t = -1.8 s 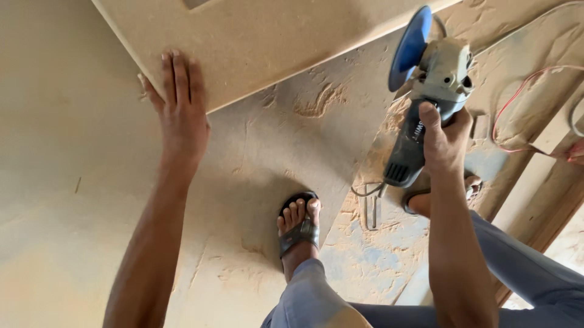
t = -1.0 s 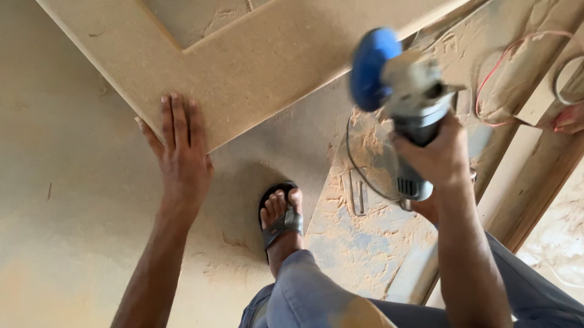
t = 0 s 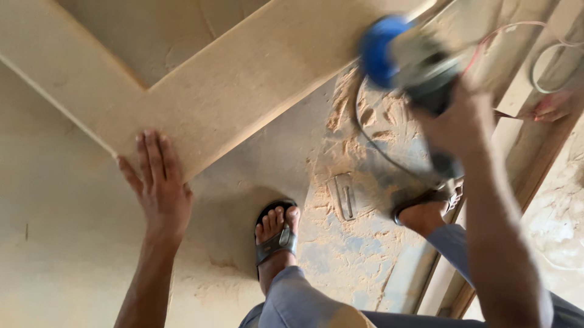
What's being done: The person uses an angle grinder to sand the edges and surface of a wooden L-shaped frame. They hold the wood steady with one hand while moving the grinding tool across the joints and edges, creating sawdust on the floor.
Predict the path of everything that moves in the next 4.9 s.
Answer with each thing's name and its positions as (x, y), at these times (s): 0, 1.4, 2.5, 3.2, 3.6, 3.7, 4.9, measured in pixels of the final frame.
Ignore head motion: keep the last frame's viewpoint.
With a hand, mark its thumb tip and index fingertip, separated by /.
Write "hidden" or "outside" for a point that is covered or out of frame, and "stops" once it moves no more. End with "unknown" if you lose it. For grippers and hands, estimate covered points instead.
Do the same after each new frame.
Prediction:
angle grinder with blue disc: (424, 82) (431, 100) (475, 67) (314, 134) (448, 75) (456, 81) (381, 89)
wooden L-shaped frame: (205, 102) (187, 69) (190, 95) (175, 83) (158, 68) (145, 65) (180, 52)
left hand: (187, 180)/(163, 137) (122, 167)/(122, 90) (104, 200)/(99, 141) (74, 195)/(83, 119) (12, 191)/(16, 137) (3, 188)/outside (1, 188)/(38, 91)
right hand: (406, 111)/(437, 80) (428, 108)/(418, 99) (457, 81)/(468, 67) (331, 164)/(351, 121) (430, 90)/(442, 72) (435, 94)/(445, 77) (373, 120)/(388, 91)

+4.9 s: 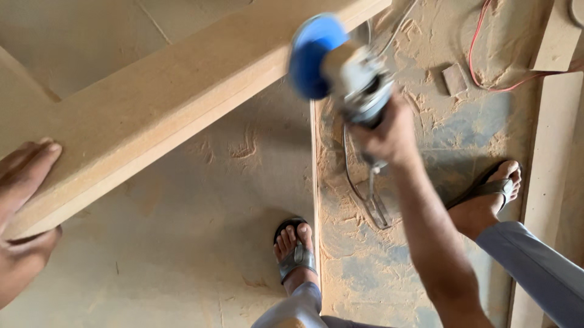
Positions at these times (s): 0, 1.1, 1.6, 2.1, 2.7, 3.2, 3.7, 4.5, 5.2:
angle grinder with blue disc: (354, 87) (420, 54) (370, 88) (447, 79) (390, 119) (309, 175) (479, 49) (291, 189) (439, 72)
wooden L-shaped frame: (151, 102) (173, 102) (184, 97) (195, 118) (210, 146) (213, 148) (222, 150) (227, 150) (229, 152)
left hand: (39, 215)/(47, 148) (79, 162)/(99, 188) (95, 166)/(102, 177) unknown
right hand: (353, 118)/(363, 87) (401, 75)/(416, 51) (374, 116)/(388, 79) (429, 92)/(436, 81) (379, 140)/(384, 122) (329, 194)/(332, 157) (454, 71)/(475, 46) (309, 211)/(315, 172) (422, 97)/(440, 67)

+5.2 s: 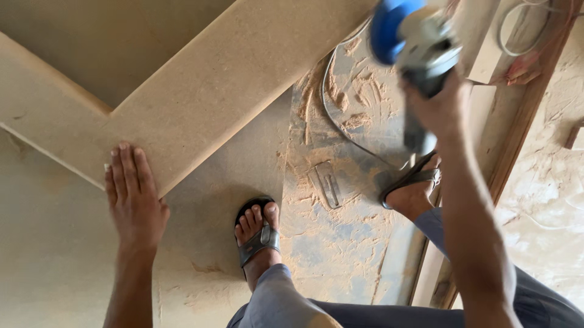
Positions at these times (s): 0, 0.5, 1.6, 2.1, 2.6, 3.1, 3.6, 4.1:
angle grinder with blue disc: (423, 66) (241, 184) (312, 127) (491, 56) (429, 129) (424, 136) (426, 136) (415, 133)
wooden L-shaped frame: (178, 114) (176, 112) (181, 115) (208, 109) stops
left hand: (164, 201)/(133, 149) (166, 192)/(143, 148) (171, 196)/(141, 153) (178, 209)/(162, 171) (313, 81)/(318, 44) (268, 129)/(268, 92) (213, 197)/(203, 179) (246, 170)/(220, 147)
right hand: (403, 87)/(425, 60) (264, 207)/(269, 168) (335, 146)/(347, 118) (475, 65)/(488, 56) (422, 131)/(422, 127) (417, 138)/(417, 131) (424, 136)/(422, 122) (410, 139)/(409, 123)

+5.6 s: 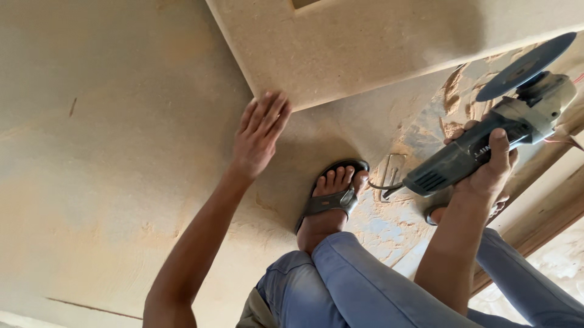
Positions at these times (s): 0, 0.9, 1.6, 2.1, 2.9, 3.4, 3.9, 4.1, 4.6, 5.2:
angle grinder with blue disc: (497, 129) (540, 144) (516, 174) (496, 181) (471, 166) (458, 162) (417, 153) stops
left hand: (273, 122)/(289, 103) (409, 65)/(465, 48) (471, 64)/(519, 50) (512, 63)/(567, 39) (546, 79)/(577, 52) (430, 64)/(443, 22) (270, 109)/(247, 78) (268, 131)/(251, 104) (281, 141)/(272, 115) (262, 143)/(248, 118)
right hand: (497, 132)/(487, 121) (543, 150)/(519, 138) (515, 175)/(502, 162) (496, 179)/(488, 175) (453, 166)/(465, 173) (444, 155)/(478, 163) (421, 73)/(468, 51) (310, 113)/(326, 72) (290, 142)/(299, 107) (315, 140)/(331, 97)

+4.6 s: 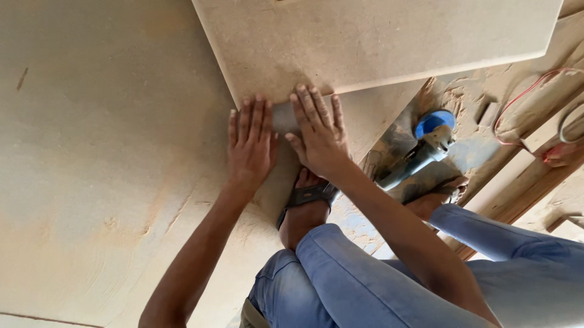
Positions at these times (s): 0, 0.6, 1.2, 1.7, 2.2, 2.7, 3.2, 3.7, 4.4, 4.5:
angle grinder with blue disc: (425, 149) (425, 149) (425, 149) (425, 149) (429, 162) (497, 148) (451, 130) (388, 128) (343, 127) (351, 125)
wooden L-shaped frame: (328, 41) (328, 41) (328, 41) (334, 73) (361, 53) (339, 43) (338, 52) (323, 52) (342, 52) (342, 53)
left hand: (273, 132)/(265, 102) (253, 134)/(237, 106) (248, 100)/(221, 85) (264, 81)/(270, 92) (284, 70)/(285, 79) (269, 57)/(274, 66) (274, 55)/(279, 62) (266, 54)/(278, 65) (261, 54)/(279, 67) (261, 54)/(278, 66)
right hand: (285, 133)/(295, 94) (312, 131)/(330, 83) (239, 36)/outside (342, 39)/(360, 2) (406, 159)/(431, 167) (497, 148)/(493, 140) (437, 145)/(433, 133) (369, 161)/(402, 124) (348, 159)/(373, 128) (353, 156)/(380, 127)

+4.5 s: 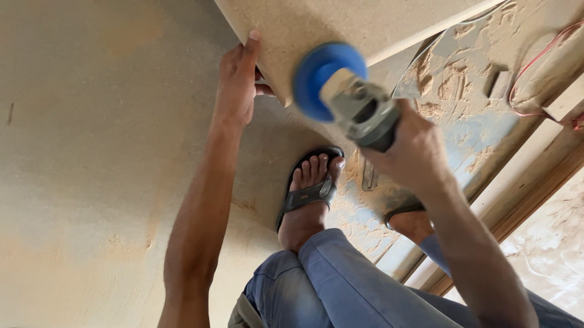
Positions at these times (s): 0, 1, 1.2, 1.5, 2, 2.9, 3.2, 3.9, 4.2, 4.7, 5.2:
angle grinder with blue disc: (356, 106) (338, 104) (338, 105) (468, 81) (408, 104) (494, 95) (401, 109) (449, 99) (516, 83) (518, 112) (462, 153)
wooden L-shaped frame: (342, 23) (333, 30) (333, 30) (326, 37) (333, 22) (348, 30) (328, 27) (335, 33) (325, 28) (335, 17) (335, 17)
left hand: (253, 34)/(273, 45) (247, 37)/(267, 49) (247, 39)/(266, 49) (256, 38)/(267, 46) (270, 26)/(279, 34) (274, 36)/(278, 40) (267, 35)/(275, 41) (269, 37)/(275, 40) (260, 51)/(247, 63) (297, 99)/(293, 23) (315, 93)/(336, 45)
right hand: (358, 139)/(386, 107) (345, 146)/(369, 112) (351, 147)/(374, 111) (441, 109)/(478, 82) (391, 141)/(424, 111) (459, 121)/(489, 97) (392, 143)/(423, 112) (424, 133)/(460, 101) (477, 113)/(511, 91) (490, 125)/(506, 114) (448, 158)/(456, 154)

